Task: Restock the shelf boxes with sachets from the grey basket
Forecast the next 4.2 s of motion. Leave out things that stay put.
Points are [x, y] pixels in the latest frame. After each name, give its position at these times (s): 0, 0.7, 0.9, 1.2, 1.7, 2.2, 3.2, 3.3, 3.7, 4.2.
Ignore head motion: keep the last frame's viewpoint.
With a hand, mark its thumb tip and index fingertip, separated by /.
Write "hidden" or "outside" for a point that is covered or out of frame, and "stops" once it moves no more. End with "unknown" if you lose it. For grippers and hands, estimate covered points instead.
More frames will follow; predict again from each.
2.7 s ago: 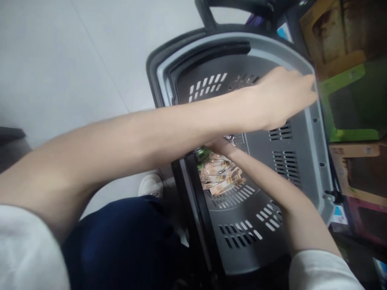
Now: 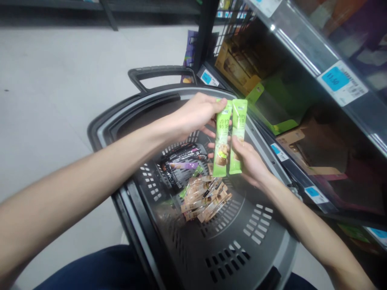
green milk tea sachet: [222, 139] [203, 128] [204, 127] [218, 129] [218, 135] [246, 128] [235, 126] [235, 129] [244, 111] hidden
green milk tea sachet: [238, 136] [237, 133] [247, 126] [261, 126] [238, 138] [261, 138] [236, 138] [229, 145] [249, 122] hidden
left hand: [230, 99]/[231, 109] [227, 49]/[232, 94] [217, 51]/[235, 96] [222, 49]/[244, 101] [236, 95]/[240, 104] [248, 148]/[244, 147] [239, 147]/[232, 149] [239, 149]/[232, 152] [238, 99]/[230, 103] [238, 105]/[233, 97]
right hand: [229, 134]/[215, 138] [232, 138]/[234, 139] [231, 140]/[236, 139] [243, 133]/[238, 132] [229, 137]/[216, 141] [244, 134]/[231, 135] [241, 142]/[237, 145] [244, 137]/[236, 132] [252, 115]/[250, 107] unknown

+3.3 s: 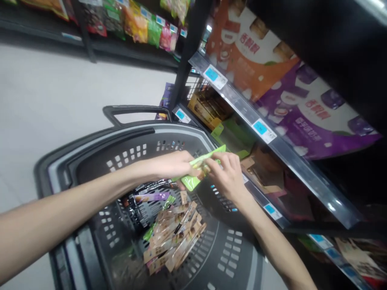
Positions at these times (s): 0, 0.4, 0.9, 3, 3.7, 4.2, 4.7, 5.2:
green milk tea sachet: [203, 160] [211, 143] hidden hidden hidden hidden hidden hidden
green milk tea sachet: [198, 173] [215, 152] hidden hidden hidden hidden hidden hidden
green milk tea sachet: [157, 220] [157, 220] [157, 220] [157, 220] [192, 166] [202, 155] stops
left hand: [206, 176]/[201, 180] [202, 139]/[199, 139] [203, 143]/[200, 135] unknown
right hand: [210, 165]/[204, 162] [217, 147]/[215, 140] unknown

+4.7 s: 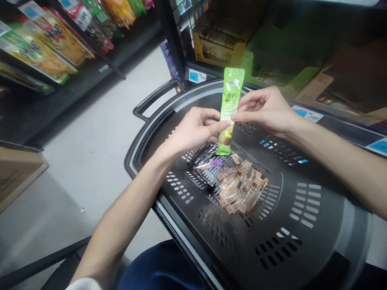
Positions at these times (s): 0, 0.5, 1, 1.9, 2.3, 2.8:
green milk tea sachet: [229, 111] [226, 112] [236, 106] [239, 98] [241, 96] [234, 96]
left hand: [233, 125]/[230, 126] [227, 125]/[229, 127] [230, 111]/[231, 118] [209, 85]/[214, 96] [208, 89]/[213, 96] [210, 111]/[209, 94]
right hand: [229, 122]/[234, 111] [232, 116]/[231, 106] [234, 113]/[235, 101] [235, 100]/[236, 102] [238, 98]/[237, 100] [226, 135]/[225, 130]

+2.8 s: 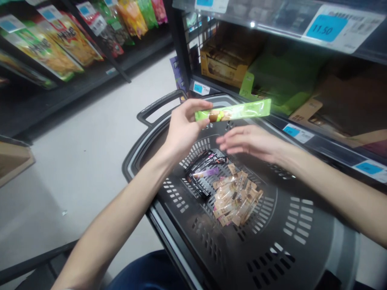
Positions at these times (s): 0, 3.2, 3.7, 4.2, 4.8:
black and orange coffee sachet: hidden hidden hidden [201, 161] [221, 118]
black and magenta coffee sachet: hidden hidden hidden [207, 172] [237, 120]
left hand: [210, 123]/[211, 108] [155, 168]/[203, 145] [170, 161]/[180, 133] [214, 135]/[214, 134] [234, 136]/[225, 120]
right hand: [223, 146]/[223, 141] [206, 160]/[200, 155] [204, 163]/[200, 157] [220, 167]/[214, 165] [232, 129]/[230, 114]

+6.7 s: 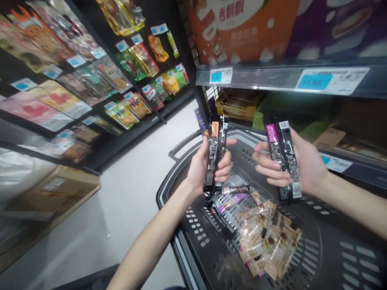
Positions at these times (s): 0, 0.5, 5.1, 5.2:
black and orange coffee sachet: [216, 153] [225, 164] [212, 149] [215, 153]
black and magenta coffee sachet: [282, 157] [269, 157] hidden hidden
left hand: [207, 134]/[237, 142] [237, 150]/[232, 151] [206, 134]/[218, 133] [210, 137]/[221, 137]
right hand: [280, 123]/[258, 151] [260, 141]/[262, 149] [248, 170]/[251, 170] [220, 175]/[226, 179]

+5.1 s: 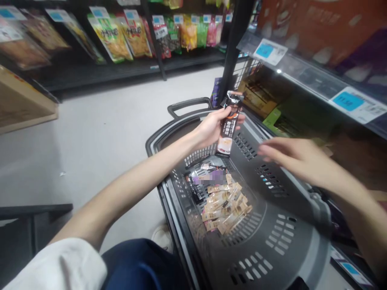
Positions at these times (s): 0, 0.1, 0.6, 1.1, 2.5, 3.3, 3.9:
black and orange coffee sachet: [229, 124] [232, 129] [244, 135] [244, 133] [252, 135] [268, 136] [267, 139]
left hand: [233, 106]/[243, 111] [236, 110]/[245, 115] [244, 123]/[250, 128] [246, 121]/[251, 126] [250, 134]/[248, 127] [246, 129]/[243, 126] [248, 140]/[249, 136]
right hand: [263, 153]/[261, 155] [234, 149]/[232, 155] [240, 148]/[236, 154] [244, 144]/[236, 145] [244, 145]/[247, 149] [255, 137]/[254, 138] [261, 137]/[267, 138]

